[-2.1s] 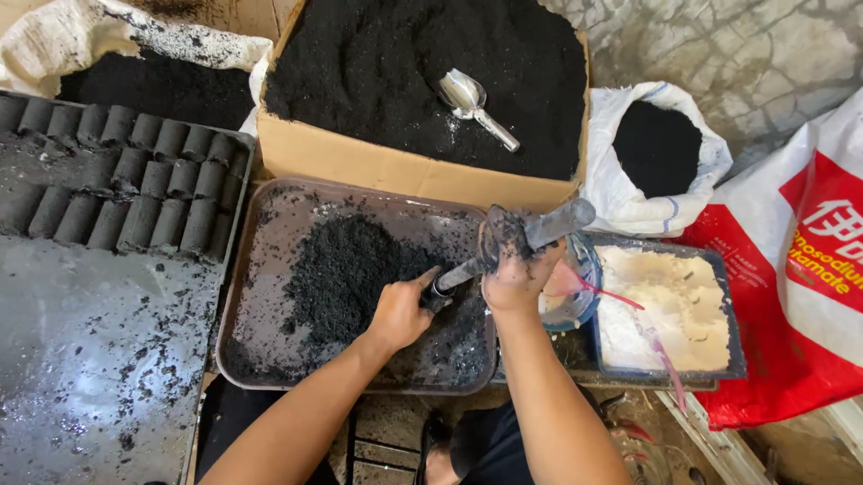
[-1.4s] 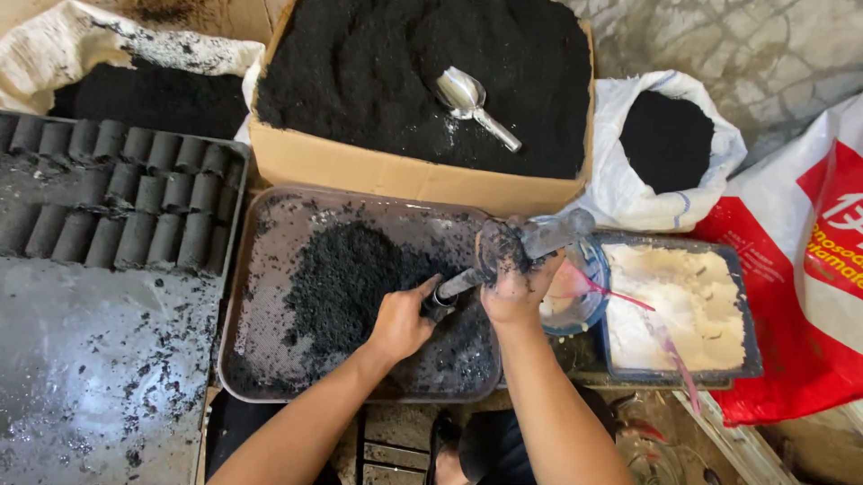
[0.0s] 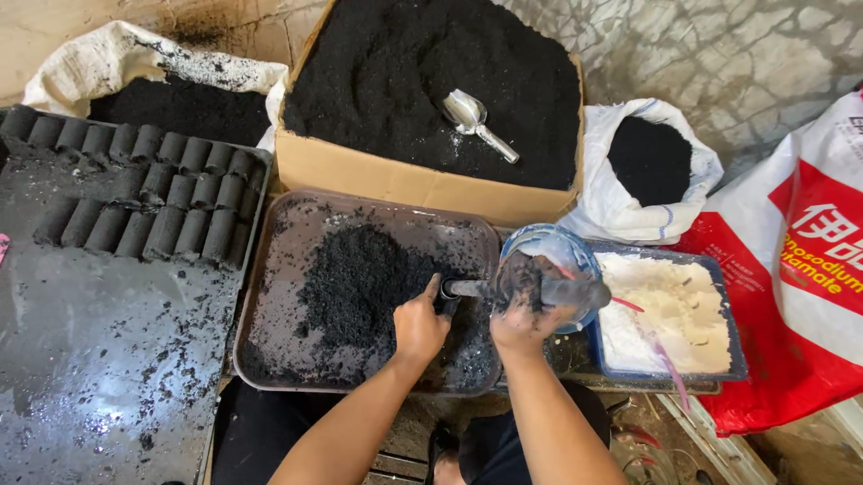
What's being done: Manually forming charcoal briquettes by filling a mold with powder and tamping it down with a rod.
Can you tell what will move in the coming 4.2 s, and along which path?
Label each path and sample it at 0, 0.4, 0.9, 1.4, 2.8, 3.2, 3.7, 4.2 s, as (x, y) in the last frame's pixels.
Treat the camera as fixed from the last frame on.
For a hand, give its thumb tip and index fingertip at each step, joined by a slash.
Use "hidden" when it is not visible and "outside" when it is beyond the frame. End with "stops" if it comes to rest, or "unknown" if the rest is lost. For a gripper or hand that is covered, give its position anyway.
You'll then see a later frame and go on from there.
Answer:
long dark tamping rod: (510, 290) (503, 267) (501, 249) (483, 260) (502, 256) (500, 239) (514, 260) (519, 275)
right hand: (542, 290)/(568, 269) (530, 256)/(540, 227) (510, 236)/(531, 214) (470, 237)/(488, 244) (516, 232)/(526, 231) (501, 225)/(525, 206) (518, 238)/(547, 223) (537, 247)/(541, 238)

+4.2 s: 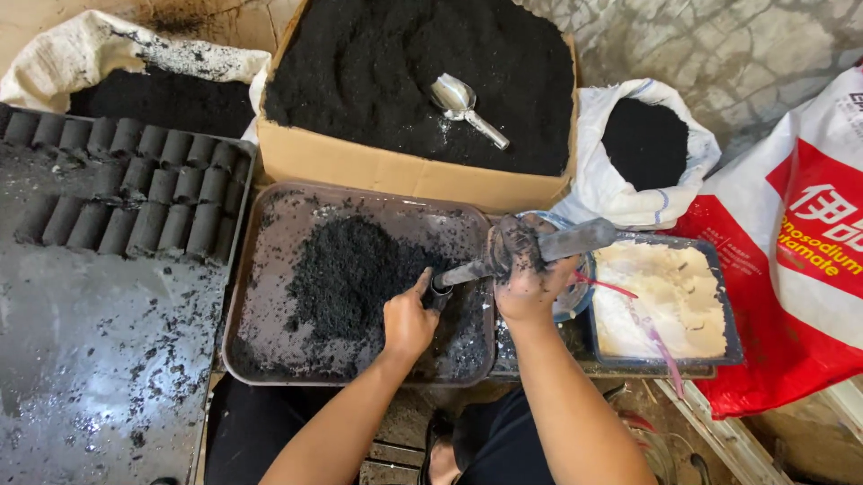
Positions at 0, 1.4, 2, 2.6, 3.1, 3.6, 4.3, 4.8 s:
long dark tamping rod: (502, 263) (481, 236) (496, 245) (491, 246) (485, 234) (478, 246) (501, 297) (494, 267)
left hand: (426, 312)/(426, 272) (429, 305)/(426, 269) (432, 305)/(425, 273) (431, 308)/(425, 274) (429, 302)/(425, 270) (447, 301)/(447, 261) (434, 299)/(431, 269) (431, 301)/(426, 266)
right hand: (518, 233)/(524, 224) (490, 216)/(493, 209) (514, 232)/(523, 218) (489, 220)/(497, 209) (465, 202)/(473, 193) (448, 224)/(459, 216) (506, 308)/(513, 281) (488, 258)/(503, 233)

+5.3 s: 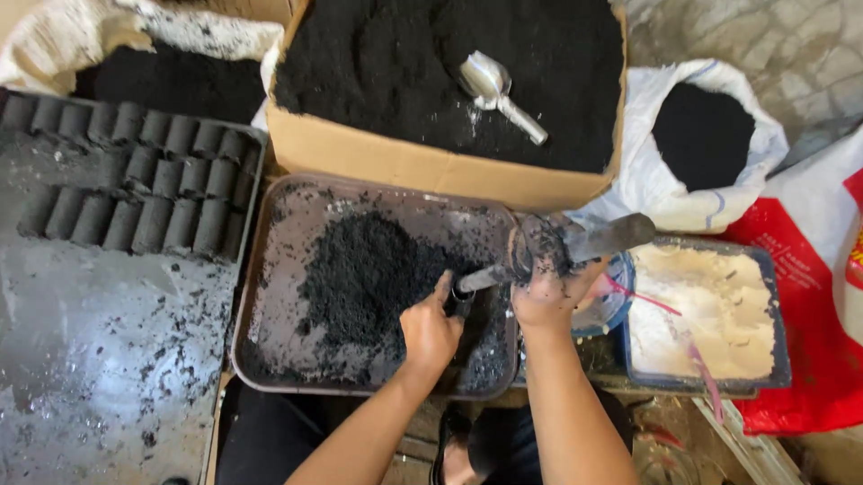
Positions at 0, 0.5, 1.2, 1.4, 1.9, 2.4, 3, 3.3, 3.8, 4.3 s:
long dark tamping rod: (526, 264) (535, 272) (540, 339) (520, 346) (529, 270) (527, 264) (535, 279) (536, 262) (527, 270) (537, 280)
left hand: (450, 316)/(447, 276) (446, 323)/(445, 272) (455, 317)/(445, 281) (456, 316)/(448, 281) (450, 315)/(442, 277) (454, 311)/(446, 278) (461, 311)/(447, 279) (455, 312)/(446, 280) (455, 312)/(443, 277) (467, 310)/(460, 271)
right hand: (524, 234)/(554, 205) (532, 247)/(576, 220) (545, 323)/(602, 307) (517, 328)/(581, 314) (554, 255)/(573, 237) (518, 261)/(570, 246) (552, 266)/(582, 253) (550, 252)/(576, 238) (540, 261)/(573, 239) (563, 272)/(589, 258)

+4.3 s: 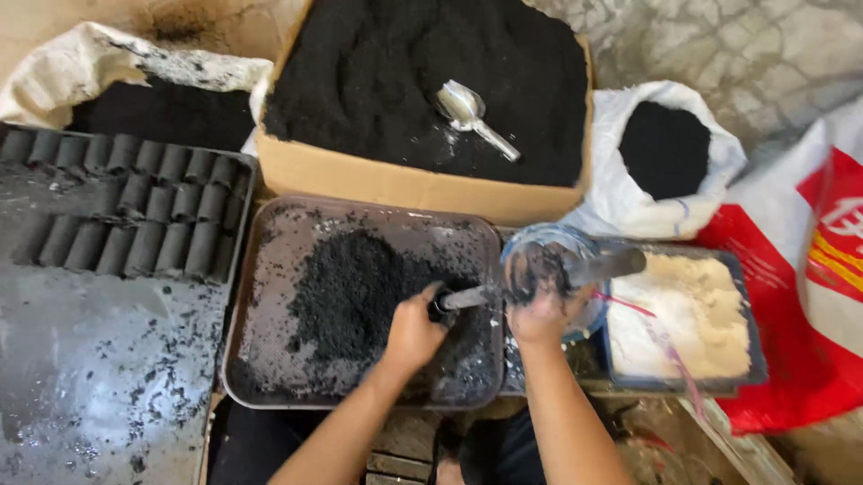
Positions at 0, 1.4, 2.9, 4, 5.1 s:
long dark tamping rod: (512, 287) (487, 280) (511, 296) (515, 307) (509, 293)
left hand: (452, 321)/(444, 284) (461, 306)/(460, 301) (465, 306)/(463, 299) (466, 313)/(458, 293) (466, 314)/(457, 291)
right hand: (536, 278)/(559, 264) (500, 256)/(488, 257) (500, 271)/(501, 261) (503, 290)/(513, 282) (492, 268)/(508, 260)

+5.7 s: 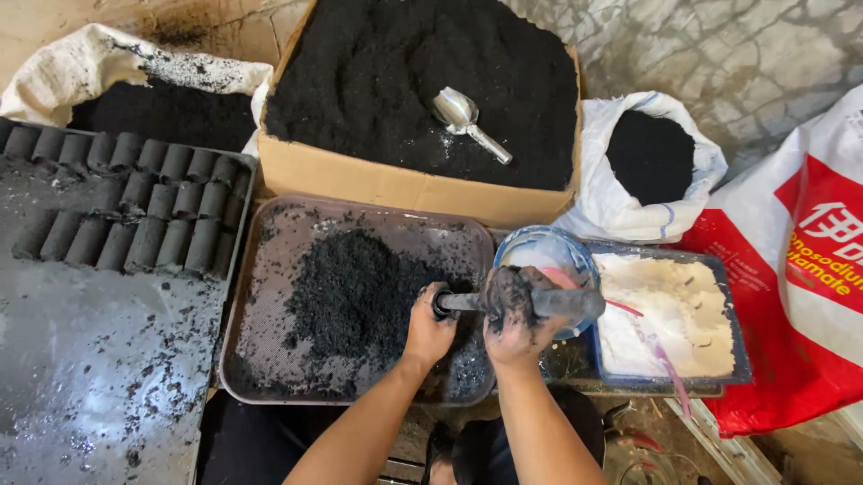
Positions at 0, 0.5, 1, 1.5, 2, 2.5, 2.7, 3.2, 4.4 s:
long dark tamping rod: (496, 302) (486, 274) (490, 274) (502, 282) (497, 283) (494, 276) (499, 277) (492, 281) (584, 315)
right hand: (482, 286)/(503, 279) (473, 246)/(496, 239) (475, 252)/(501, 247) (509, 266)/(530, 254) (502, 240)/(523, 240) (510, 263)/(498, 257) (513, 266)/(509, 243) (494, 272)/(505, 265) (638, 315)/(614, 312)

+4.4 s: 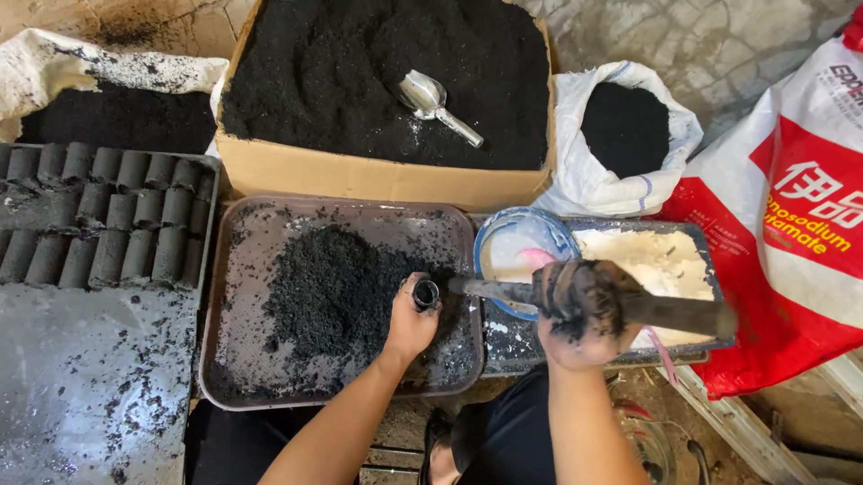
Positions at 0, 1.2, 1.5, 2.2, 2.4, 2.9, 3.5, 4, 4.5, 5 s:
long dark tamping rod: (553, 298) (516, 394) (489, 393) (451, 400) (440, 363) (354, 375) (285, 416) (271, 412) (273, 406) (263, 413)
metal tube mold: (425, 295) (375, 299) (322, 323) (219, 374) (202, 377) (132, 400) (126, 394) (120, 392) (124, 388) (122, 385)
left hand: (433, 303)/(436, 288) (377, 292)/(377, 285) (323, 307)/(320, 317) (229, 329)/(231, 346) (192, 346)/(198, 368) (115, 371)/(119, 387) (114, 371)/(108, 379) (115, 369)/(109, 377) (115, 366)/(114, 372) (117, 366)/(115, 370)
right hand: (606, 294)/(582, 292) (514, 416)/(506, 386) (507, 454)/(515, 426) (453, 406)/(452, 429) (446, 397)/(452, 412) (406, 418)/(404, 401) (354, 452)/(358, 447) (345, 449)/(364, 438) (340, 443)/(364, 422) (329, 455)/(355, 433)

